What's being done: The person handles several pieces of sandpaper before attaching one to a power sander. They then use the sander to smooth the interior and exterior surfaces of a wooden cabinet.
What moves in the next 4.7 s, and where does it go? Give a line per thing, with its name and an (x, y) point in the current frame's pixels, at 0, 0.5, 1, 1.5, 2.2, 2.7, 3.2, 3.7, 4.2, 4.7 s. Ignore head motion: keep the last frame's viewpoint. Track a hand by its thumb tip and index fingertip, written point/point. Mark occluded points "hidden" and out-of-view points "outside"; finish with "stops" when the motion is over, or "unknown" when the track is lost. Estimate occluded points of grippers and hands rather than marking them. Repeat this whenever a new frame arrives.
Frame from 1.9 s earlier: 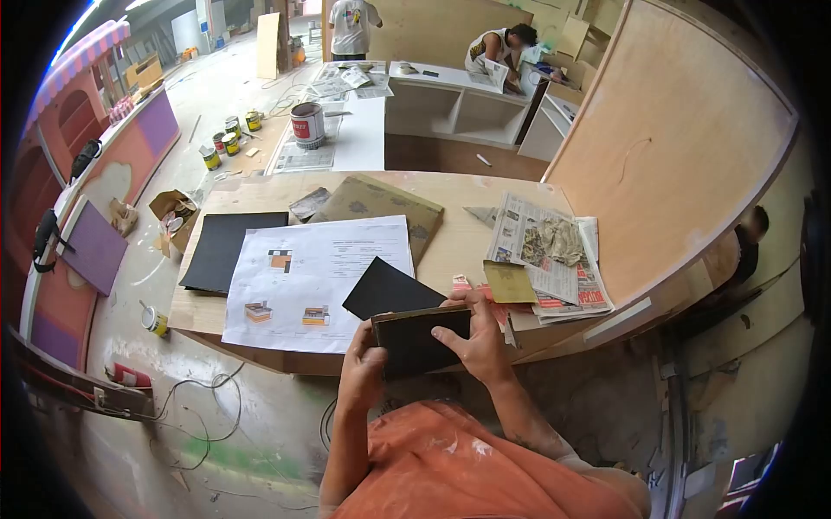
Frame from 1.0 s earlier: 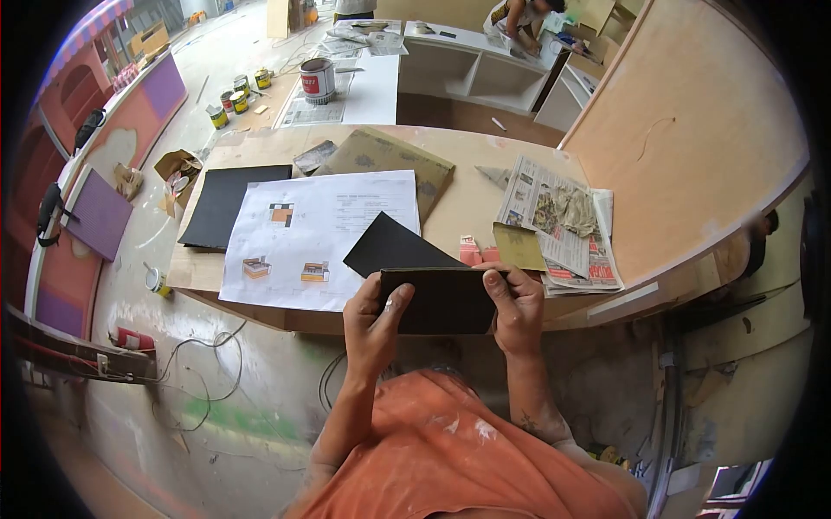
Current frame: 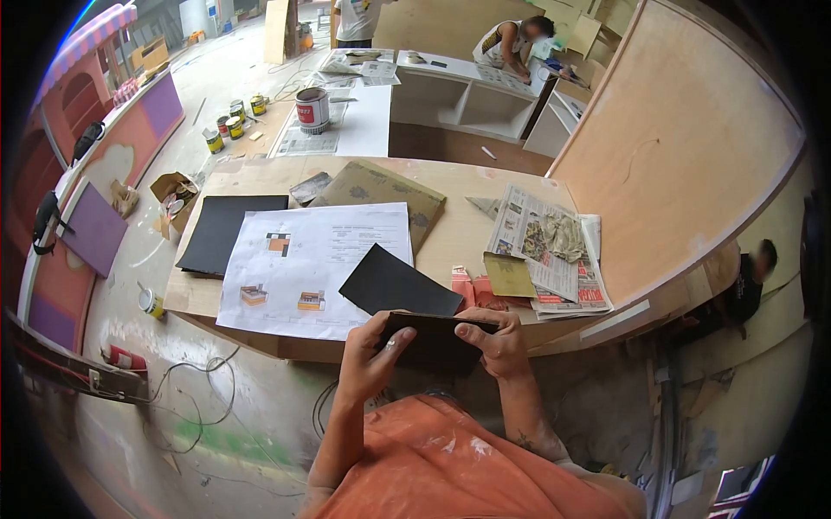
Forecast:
folded black sandpaper with yellow backing: (435, 341) (436, 350) (470, 311) (471, 305) (469, 311) (469, 317) (471, 319) (472, 320) (463, 321) (456, 320)
left hand: (411, 331)/(412, 320) (414, 330)/(414, 315) (433, 315)/(435, 304) (433, 314)/(433, 307) (430, 318)/(431, 313) (426, 323)/(421, 315) (427, 327)/(429, 328) (427, 353)/(427, 366) (431, 345)/(428, 361) (443, 348)/(436, 360)
right hand: (456, 328)/(454, 323) (460, 341)/(449, 318) (493, 294)/(496, 286) (498, 290)/(503, 274) (495, 290)/(495, 281) (491, 301)/(497, 279) (493, 302)/(493, 297) (499, 299)/(496, 293) (493, 303)/(490, 302) (487, 304)/(483, 307)

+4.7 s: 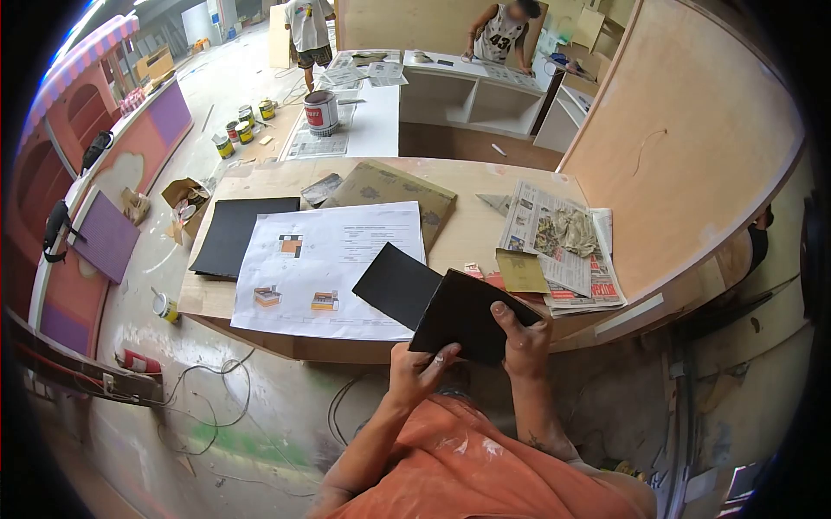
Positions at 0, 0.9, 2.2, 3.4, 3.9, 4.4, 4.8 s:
folded black sandpaper with yellow backing: (467, 317) (454, 316) (459, 319) (353, 352) (318, 351) (425, 357) (399, 317)
black sandpaper half sheet: (399, 284) (399, 284) (399, 284) (399, 284) (438, 280) (455, 333) (441, 344)
left hand: (455, 345)/(449, 357) (459, 351)/(458, 361) (488, 373)/(489, 379) (345, 381)/(348, 371) (320, 372)/(326, 362) (402, 367)/(413, 355) (391, 340)/(394, 339)
right hand: (498, 299)/(494, 303) (488, 300)/(483, 303) (492, 309)/(490, 315) (415, 320)/(410, 306) (477, 293)/(470, 280) (454, 323)/(442, 305) (416, 405)/(413, 361)

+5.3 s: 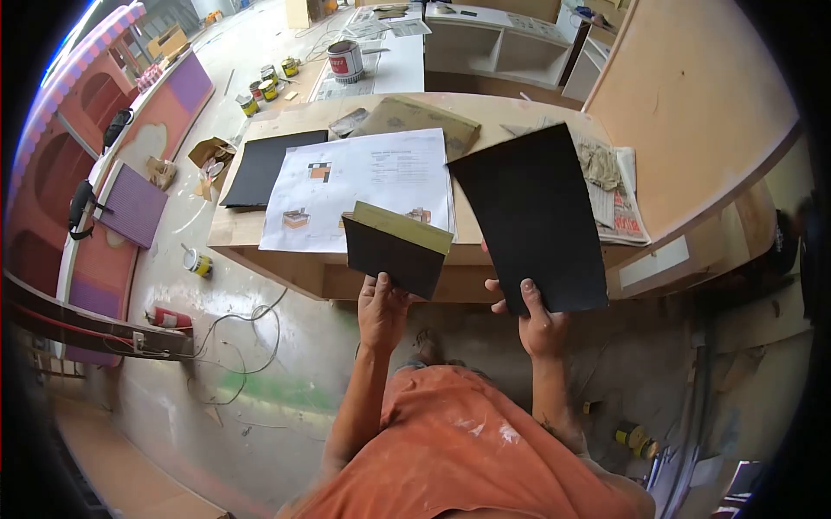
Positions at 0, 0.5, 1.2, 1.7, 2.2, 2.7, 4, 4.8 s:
folded black sandpaper with yellow backing: (396, 252) (442, 275) (458, 271) (468, 259) (487, 266) (497, 270) (512, 287) (535, 309)
black sandpaper half sheet: (535, 218) (525, 309) (553, 269) (552, 296) (559, 302) (575, 288) (557, 267) (556, 245)
left hand: (381, 277)/(388, 265) (430, 299)/(432, 287) (467, 305)/(459, 293) (475, 292)/(467, 285) (484, 297)/(479, 293) (487, 309)/(486, 319) (492, 315)/(483, 343) (485, 327)/(496, 343)
right hand: (530, 277)/(519, 255) (498, 342)/(492, 335) (499, 325)/(495, 322) (492, 338)/(488, 337) (499, 339)/(495, 339) (508, 331)/(505, 334) (501, 345)/(502, 343) (523, 340)/(513, 350)

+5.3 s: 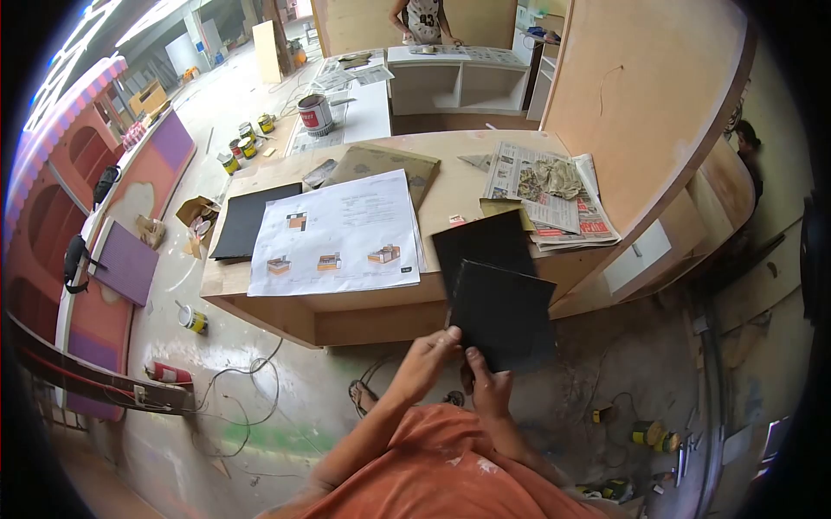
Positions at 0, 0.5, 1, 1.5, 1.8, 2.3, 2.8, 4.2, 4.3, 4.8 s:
folded black sandpaper with yellow backing: (501, 311) (469, 278) (438, 236) stops
black sandpaper half sheet: (483, 243) (408, 246) (529, 219) (339, 232) (301, 248) (294, 247) stops
left hand: (451, 329)/(465, 347) (422, 278)/(437, 286) (408, 207)/(399, 202) (264, 262)/(323, 209) (267, 240)/(319, 228) (268, 241)/(301, 235) (293, 241)/(297, 233) stops
right hand: (471, 348)/(467, 362) (445, 336)/(445, 340) (510, 254)/(506, 257) (328, 262)/(342, 269) (283, 285)/(294, 271) (297, 244)/(314, 233) (303, 233)/(316, 234) (307, 230)/(318, 232) (308, 229)/(318, 230) (308, 234)/(321, 239)

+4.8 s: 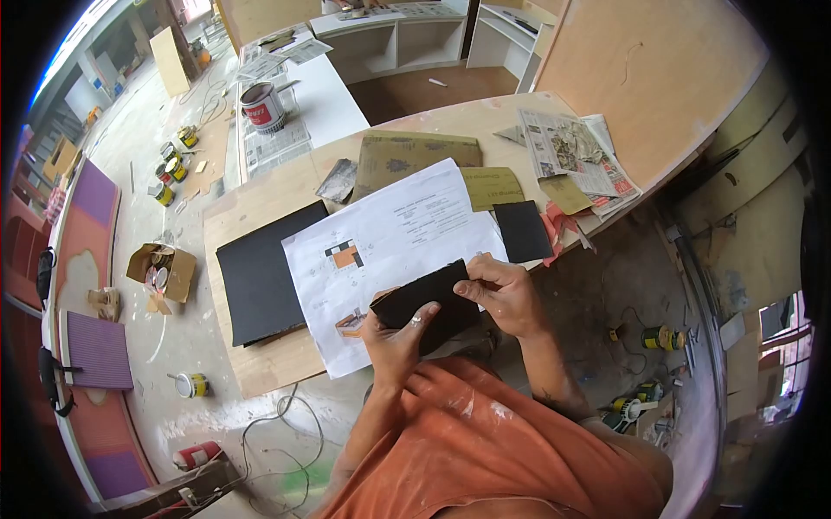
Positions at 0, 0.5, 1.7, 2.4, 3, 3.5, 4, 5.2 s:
black sandpaper half sheet: (428, 304) (447, 295) (449, 324) (435, 330) (433, 324) (429, 311) (437, 310) (441, 302)
left hand: (433, 305)/(416, 291) (425, 300)/(420, 295) (408, 331)/(395, 339) (391, 346)/(388, 353) (403, 335)/(392, 340) (405, 317)/(398, 313) (408, 317)/(399, 323) (414, 315)/(411, 324)
right hand: (455, 289)/(466, 287) (477, 273)/(488, 273) (474, 303)/(486, 295) (454, 306)/(466, 302) (453, 302)/(468, 300) (453, 293)/(467, 291) (461, 289)/(470, 281) (466, 276)/(477, 268)

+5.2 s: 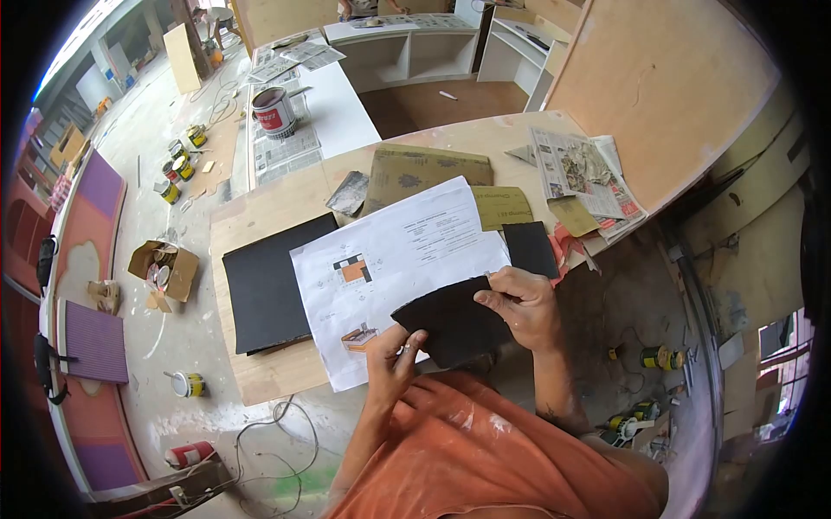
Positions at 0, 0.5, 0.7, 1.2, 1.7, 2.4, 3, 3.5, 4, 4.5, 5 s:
black sandpaper half sheet: (451, 322) (457, 309) (455, 309) (450, 300) (440, 290) (436, 288) (432, 291) (428, 301) (418, 309) (402, 304) (394, 295)
left hand: (423, 334)/(419, 341) (434, 330)/(434, 341) (431, 324)/(421, 343) (422, 323)/(421, 336) (414, 318)/(414, 330) (416, 321)/(415, 332) (411, 333)/(412, 342) (412, 353)/(419, 365) (393, 371)/(406, 369) (396, 352)/(400, 355) (388, 344)/(406, 345)
right hand: (478, 298)/(488, 291) (485, 281)/(494, 283) (484, 283)/(494, 284) (483, 275)/(496, 282) (473, 306)/(493, 324) (472, 302)/(495, 317) (469, 308)/(493, 323) (464, 315)/(488, 333) (454, 325)/(470, 337) (462, 320)/(464, 330) (506, 256)/(509, 243)

